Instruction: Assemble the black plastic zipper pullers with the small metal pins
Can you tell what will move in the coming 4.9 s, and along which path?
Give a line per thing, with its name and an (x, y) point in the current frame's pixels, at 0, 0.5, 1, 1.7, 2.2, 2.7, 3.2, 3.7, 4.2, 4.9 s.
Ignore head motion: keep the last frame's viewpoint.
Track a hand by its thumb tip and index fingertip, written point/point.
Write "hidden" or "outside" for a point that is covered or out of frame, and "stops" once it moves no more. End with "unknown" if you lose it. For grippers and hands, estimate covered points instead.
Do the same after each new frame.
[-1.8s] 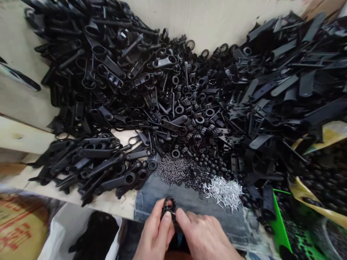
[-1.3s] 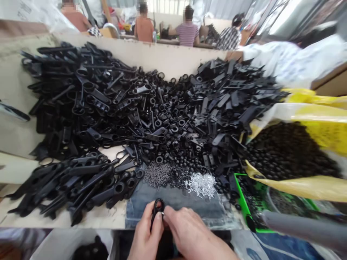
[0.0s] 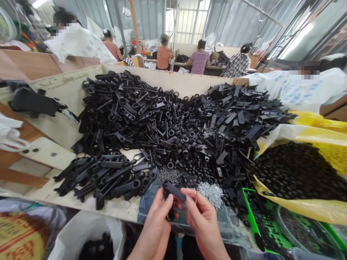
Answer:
black plastic puller with ring end: (169, 202) (170, 201) (173, 203) (172, 199) (176, 209) (175, 206) hidden hidden hidden hidden
thin metal pin tool: (196, 196) hidden hidden hidden hidden hidden (158, 176) (168, 164) (196, 165) hidden
flat black plastic cover strip: (176, 192) (182, 197) (178, 201) (174, 202) hidden hidden hidden hidden hidden hidden
left hand: (173, 193)/(174, 187) (172, 194)/(171, 185) (172, 195)/(174, 188) (177, 196)/(177, 190) (175, 210)/(172, 185) (169, 207)/(172, 197) (122, 183)/(131, 172) (130, 184)/(136, 173) (175, 196)/(179, 195) (175, 195)/(174, 188)
right hand: (186, 197)/(179, 193) (190, 210)/(186, 197) (186, 214)/(183, 204) (184, 217)/(180, 208) (172, 205)/(175, 214) (171, 200)/(175, 214) (158, 171)/(157, 174) (170, 169)/(171, 177) (188, 171)/(184, 174) (187, 182)/(185, 185)

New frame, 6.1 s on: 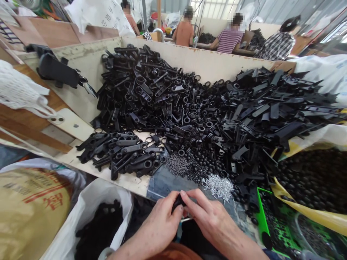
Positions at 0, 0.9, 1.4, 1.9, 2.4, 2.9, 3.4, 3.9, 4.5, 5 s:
thin metal pin tool: (187, 219) (191, 210) (195, 218) hidden hidden hidden hidden (208, 182) (182, 170) (190, 186)
black plastic puller with ring end: (178, 204) (180, 209) (182, 207) (182, 206) (177, 202) (172, 206) (173, 207) (174, 176) (163, 179) (170, 191)
left hand: (182, 206)/(188, 201) (185, 209)/(188, 210) (183, 210)/(186, 210) (182, 209)/(188, 207) (173, 208)/(179, 196) (182, 211)/(166, 195) (181, 213)/(171, 200) (174, 176)/(175, 179) (171, 177)/(171, 181) (172, 188)/(173, 192)
right hand: (194, 207)/(180, 194) (191, 209)/(179, 201) (192, 207)/(182, 203) (190, 204)/(184, 191) (183, 195)/(177, 191) (177, 202)/(171, 194) (177, 205)/(170, 195) (198, 182)/(193, 184) (185, 174)/(182, 178) (179, 187)/(178, 195)

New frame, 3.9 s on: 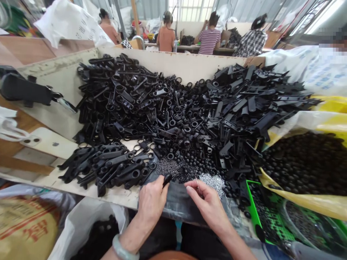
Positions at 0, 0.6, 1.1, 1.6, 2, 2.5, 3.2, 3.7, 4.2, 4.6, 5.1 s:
thin metal pin tool: (197, 184) (173, 175) (180, 191) (171, 178) (181, 186) hidden hidden hidden hidden (175, 207) (173, 204)
black plastic puller with ring end: (165, 182) (153, 187) (161, 199) (146, 193) (149, 194) (157, 199) (167, 209) (171, 208) (173, 206) (169, 205) (168, 201)
left hand: (165, 183)/(166, 185) (161, 184)/(162, 188) (163, 196)/(164, 199) (159, 190)/(156, 197) (163, 190)/(160, 197) (172, 196)/(168, 205) (180, 201)/(170, 212) (177, 222)/(181, 203) (175, 220)/(176, 198) (174, 205)/(176, 214) (173, 201)/(174, 209)
right hand: (187, 186)/(183, 188) (176, 179)/(174, 183) (170, 193)/(170, 202) (171, 183)/(169, 186) (172, 189)/(169, 194) (174, 198)/(173, 207) (183, 206)/(178, 204) (182, 204)/(179, 202) (177, 203)/(178, 217) (178, 207)/(171, 208) (182, 209)/(178, 216)

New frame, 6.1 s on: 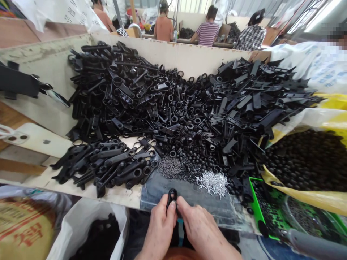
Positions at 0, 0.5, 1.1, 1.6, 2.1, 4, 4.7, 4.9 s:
thin metal pin tool: hidden hidden (177, 203) (175, 203) hidden (188, 191) (190, 189) (189, 188)
black plastic puller with ring end: (171, 200) (172, 199) (171, 199) (171, 200) hidden (173, 191) (175, 196) (174, 195)
right hand: (185, 210)/(177, 207) (185, 209)/(178, 203) (185, 208)/(182, 214) (183, 208)/(178, 212) (180, 208)/(174, 205) (176, 197)/(178, 212) (179, 196)/(175, 195) (176, 198)/(174, 191)

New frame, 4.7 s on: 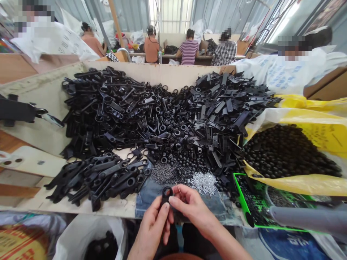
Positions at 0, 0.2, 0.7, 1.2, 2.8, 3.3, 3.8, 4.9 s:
thin metal pin tool: (178, 191) (178, 190) (184, 186) (189, 182) (159, 177) (171, 141) hidden hidden
black plastic puller with ring end: hidden hidden hidden hidden (147, 179) (151, 188) (155, 196) (170, 211)
left hand: (171, 202)/(174, 197) (172, 203)/(173, 192) (168, 207)/(168, 196) (134, 193)/(132, 184) (147, 170)/(154, 171) unknown
right hand: (167, 197)/(166, 198) (165, 199)/(165, 195) (163, 198)/(165, 198) (178, 183)/(174, 186) (152, 184)/(154, 195) (168, 146)/(170, 149) (173, 176)/(172, 172) (176, 206)/(173, 211)

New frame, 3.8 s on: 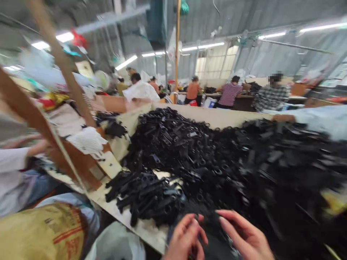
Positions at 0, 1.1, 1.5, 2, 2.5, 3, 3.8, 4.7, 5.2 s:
thin metal pin tool: hidden hidden outside hidden hidden hidden (214, 224) hidden hidden
black plastic puller with ring end: (196, 235) outside outside outside outside outside (191, 236) (191, 245) (195, 250)
left hand: (197, 219)/(204, 222) outside outside outside/(202, 258) outside outside (190, 238)/(193, 244) (209, 245)/(203, 255) (212, 254)/(206, 259)
right hand: (221, 220)/(216, 215) outside outside/(219, 253) (203, 251)/(194, 247) outside/(188, 254) outside (217, 232)/(214, 239) (212, 249)/(209, 258) (212, 254)/outside

